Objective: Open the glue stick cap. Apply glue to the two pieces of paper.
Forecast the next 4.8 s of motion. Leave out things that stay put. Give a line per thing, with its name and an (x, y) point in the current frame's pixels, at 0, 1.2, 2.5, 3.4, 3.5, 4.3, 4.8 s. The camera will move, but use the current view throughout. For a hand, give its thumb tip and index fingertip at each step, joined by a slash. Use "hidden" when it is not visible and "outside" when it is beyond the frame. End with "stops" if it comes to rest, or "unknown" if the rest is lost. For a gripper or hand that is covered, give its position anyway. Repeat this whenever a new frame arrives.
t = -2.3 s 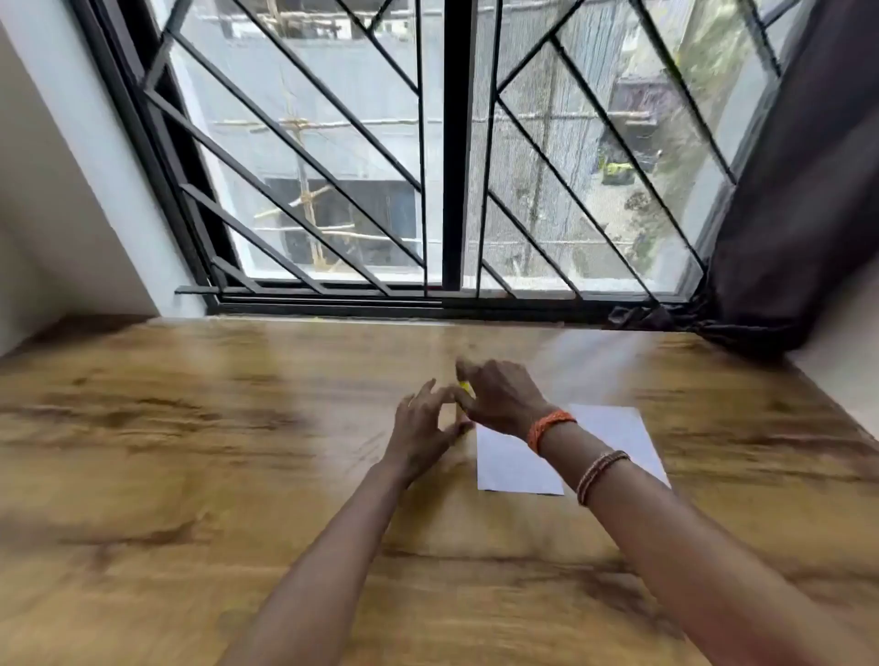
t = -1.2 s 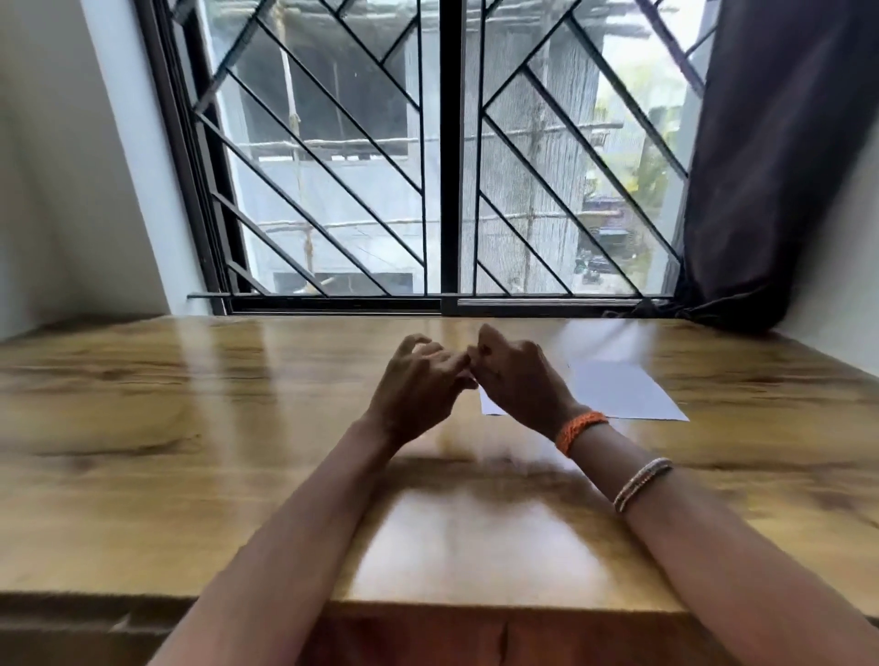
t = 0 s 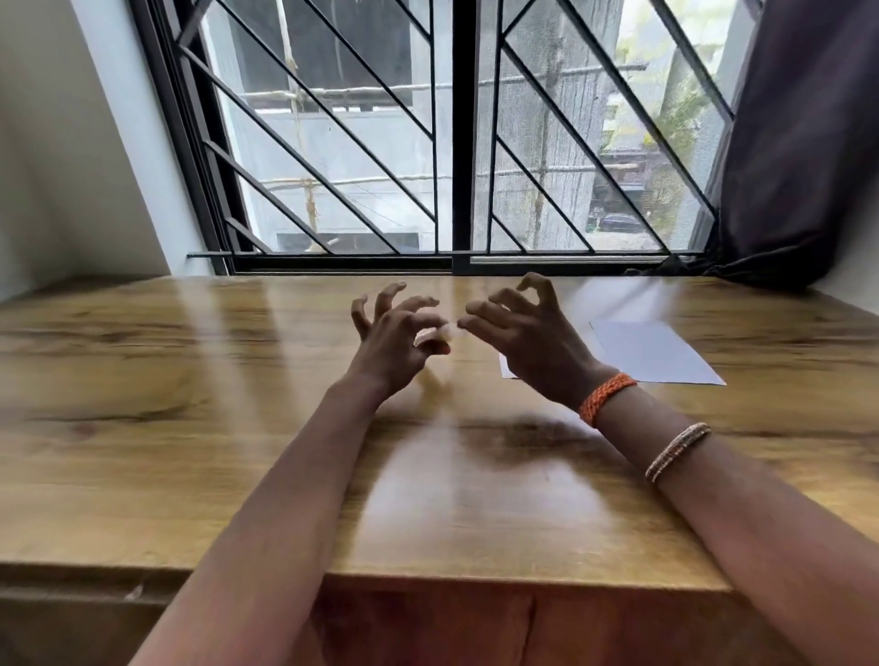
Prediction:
white glue stick with yellow base: (431, 334) (407, 316) (425, 276) (434, 270) stops
left hand: (450, 343)/(446, 326) (408, 290)/(405, 295) (422, 264)/(422, 270) (425, 263)/(434, 254) (428, 264)/(438, 252) (428, 263)/(435, 261) (426, 260)/(425, 265)
right hand: (508, 323)/(468, 316) (420, 356)/(426, 335) (446, 306)/(464, 285) (450, 299)/(464, 290) (450, 281)/(447, 312) (462, 293)/(465, 293) (441, 294)/(465, 267)

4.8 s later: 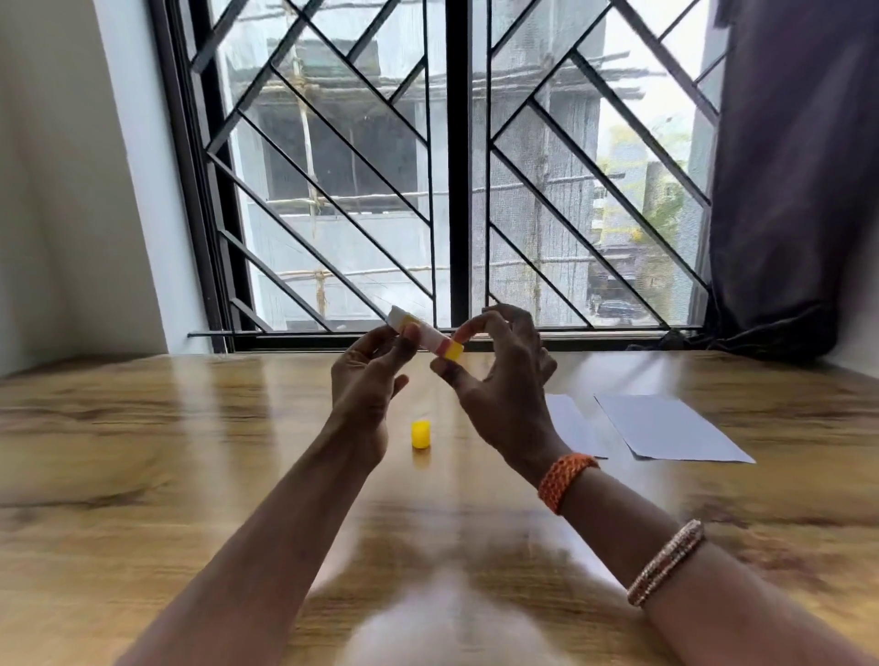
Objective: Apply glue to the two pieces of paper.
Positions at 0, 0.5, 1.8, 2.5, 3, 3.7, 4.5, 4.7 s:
white glue stick with yellow base: (426, 335) (426, 335) (421, 337) (420, 338) (435, 354) (442, 349) (612, 349) (627, 354)
white paper piece: (566, 426) (566, 426) (566, 426) (566, 426) (566, 426) (566, 426) (566, 426) (542, 427)
left hand: (416, 326)/(415, 331) (422, 327)/(426, 330) (415, 327)/(425, 334) (413, 330)/(424, 340) (433, 348)/(444, 349) (444, 344)/(450, 345) (541, 419)/(554, 406) (587, 406)/(547, 385)
right hand: (432, 361)/(457, 333) (452, 322)/(459, 336) (437, 348)/(452, 330) (441, 362)/(449, 346) (470, 345)/(455, 369) (484, 332)/(466, 383) (577, 332)/(598, 343) (602, 353)/(617, 360)

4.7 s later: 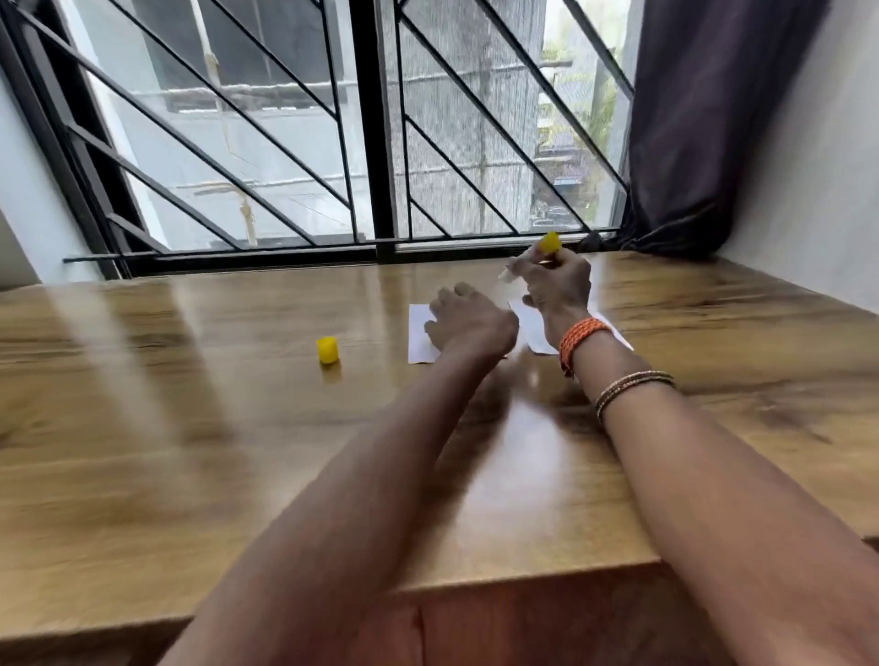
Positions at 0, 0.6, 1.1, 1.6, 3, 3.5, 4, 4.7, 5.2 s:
white glue stick with yellow base: (530, 257) (521, 270) (471, 292) (444, 301) (410, 318) (441, 317) (490, 315) (535, 312) (543, 317)
white paper piece: (439, 334) (458, 328) (467, 374) (460, 377) stops
left hand: (493, 311)/(458, 293) (475, 334)/(458, 317) (444, 396)/(471, 368) (417, 396)/(428, 364) (416, 402)/(421, 375) (415, 406)/(423, 379) (415, 403)/(423, 379) (402, 396)/(421, 378) (401, 399)/(420, 383)
right hand: (508, 257)/(521, 264) (502, 268)/(515, 268) (443, 296)/(448, 298) (424, 309)/(430, 306) (395, 335)/(396, 332) (426, 336)/(423, 330) (472, 330)/(474, 327) (520, 326)/(519, 325) (524, 335)/(523, 332)

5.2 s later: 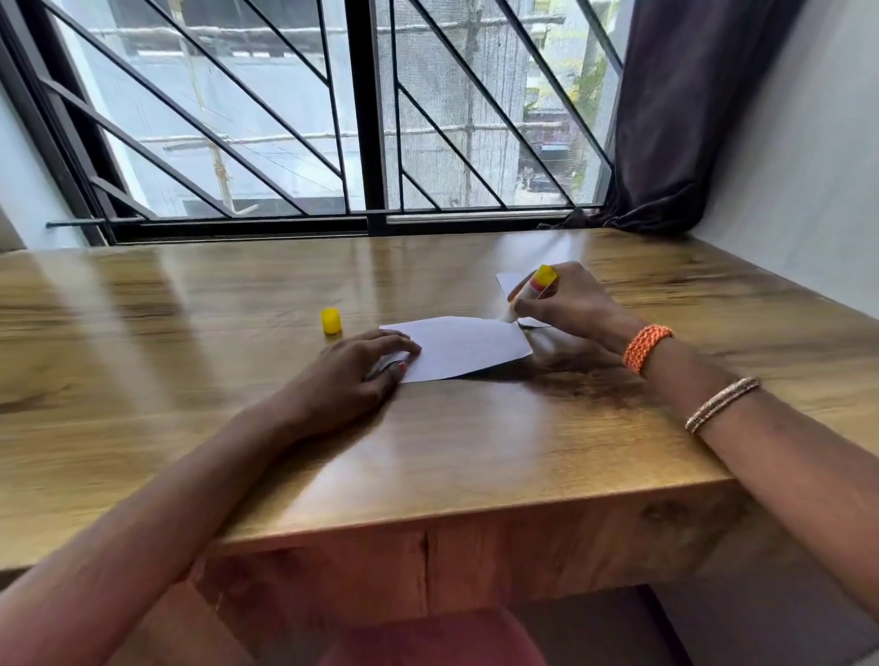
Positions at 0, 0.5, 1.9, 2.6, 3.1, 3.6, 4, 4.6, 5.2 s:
white glue stick with yellow base: (530, 293) (529, 293) (548, 321) (554, 238) (529, 246) (502, 269) (499, 278) (506, 281) (514, 294)
white paper piece: (455, 346) (476, 350) (476, 350) (476, 350) (458, 353) (443, 347) (459, 355) stops
left hand: (402, 365)/(418, 351) (477, 330)/(486, 319) (483, 344)/(496, 331) (481, 299)/(490, 296) (491, 310)/(497, 315) (396, 298)/(399, 290) (458, 306)/(474, 304) (468, 325)/(473, 308) (466, 322)/(473, 309)
right hand: (513, 308)/(511, 306) (512, 306)/(511, 306) (529, 336)/(524, 341) (535, 240)/(531, 247) (512, 244)/(513, 247) (487, 282)/(482, 285) (481, 290)/(480, 292) (487, 286)/(494, 290) (496, 298)/(501, 308)

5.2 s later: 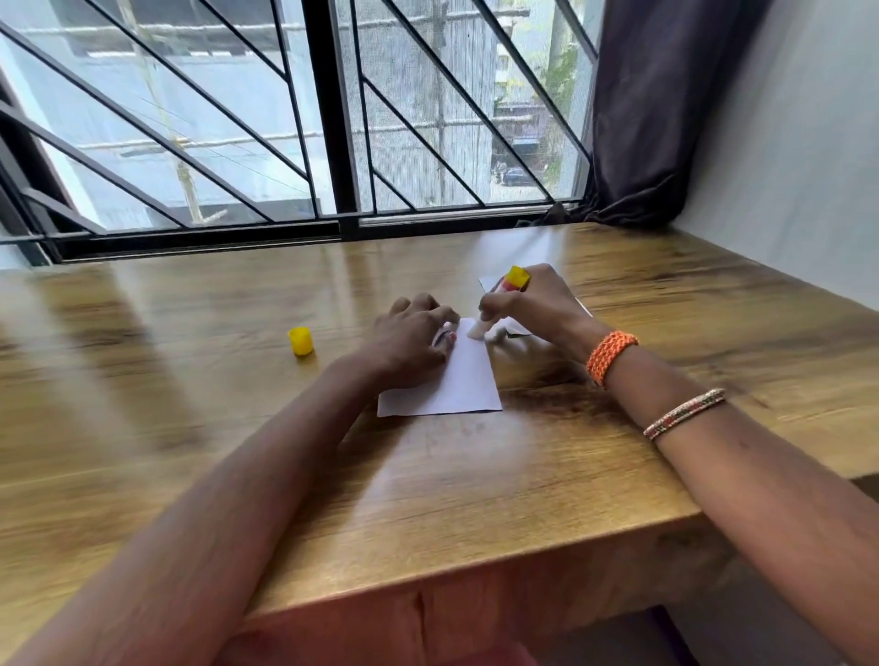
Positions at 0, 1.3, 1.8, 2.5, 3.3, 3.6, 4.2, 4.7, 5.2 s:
white glue stick with yellow base: (500, 301) (516, 346) (525, 334) (532, 240) (523, 248) (517, 247) (492, 267) (538, 250) (485, 266)
white paper piece: (444, 373) (444, 373) (444, 373) (438, 373) (438, 369) (438, 353) (418, 319) (438, 321) (438, 321)
white paper piece: (525, 303) (525, 303) (525, 303) (525, 303) (525, 303) (525, 303) (523, 300) (560, 290) (566, 288)
left hand: (450, 333)/(457, 318) (452, 331)/(453, 293) (442, 312)/(443, 289) (477, 316)/(472, 316) (457, 316)/(473, 316) (419, 282)/(426, 277) (345, 285)/(351, 268) (445, 308)/(438, 315) (447, 312)/(451, 302)
right hand: (481, 306)/(487, 316) (498, 341)/(494, 355) (507, 335)/(496, 346) (522, 244)/(509, 246) (515, 252)/(500, 256) (511, 250)/(496, 254) (473, 269)/(480, 279) (517, 250)/(524, 262) (464, 264)/(479, 277)

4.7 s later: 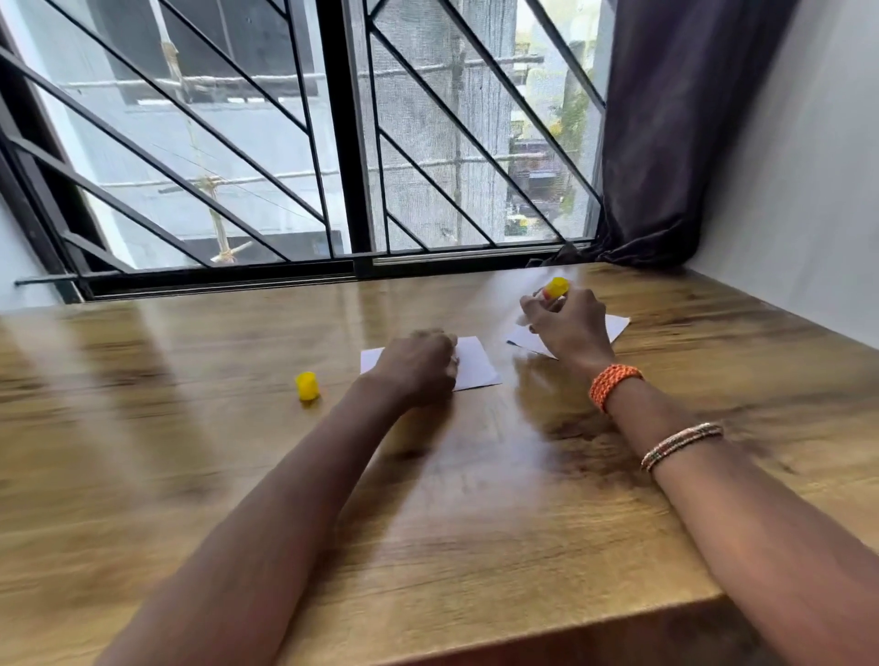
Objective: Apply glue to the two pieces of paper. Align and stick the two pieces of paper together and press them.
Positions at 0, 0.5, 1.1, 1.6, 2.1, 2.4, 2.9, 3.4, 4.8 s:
white glue stick with yellow base: (544, 299) (491, 315) (498, 323) (510, 341) (530, 296) (502, 279) (323, 316) (312, 316) (312, 316)
white paper piece: (570, 335) (576, 332) (576, 332) (576, 332) (576, 332) (576, 332) (576, 332) (576, 332) (491, 268)
left hand: (451, 354)/(445, 360) (454, 358)/(458, 346) (454, 354)/(458, 344) (454, 358)/(463, 346) (463, 365)/(483, 357) (406, 327)/(435, 317) (244, 357)/(271, 348) (285, 317)/(299, 321) (448, 278)/(450, 324)
right hand: (525, 297)/(532, 308) (471, 309)/(487, 322) (479, 313)/(503, 334) (492, 337)/(505, 351) (542, 269)/(518, 298) (490, 282)/(484, 284) (311, 332)/(322, 315) (353, 316)/(352, 293) (543, 271)/(561, 273)

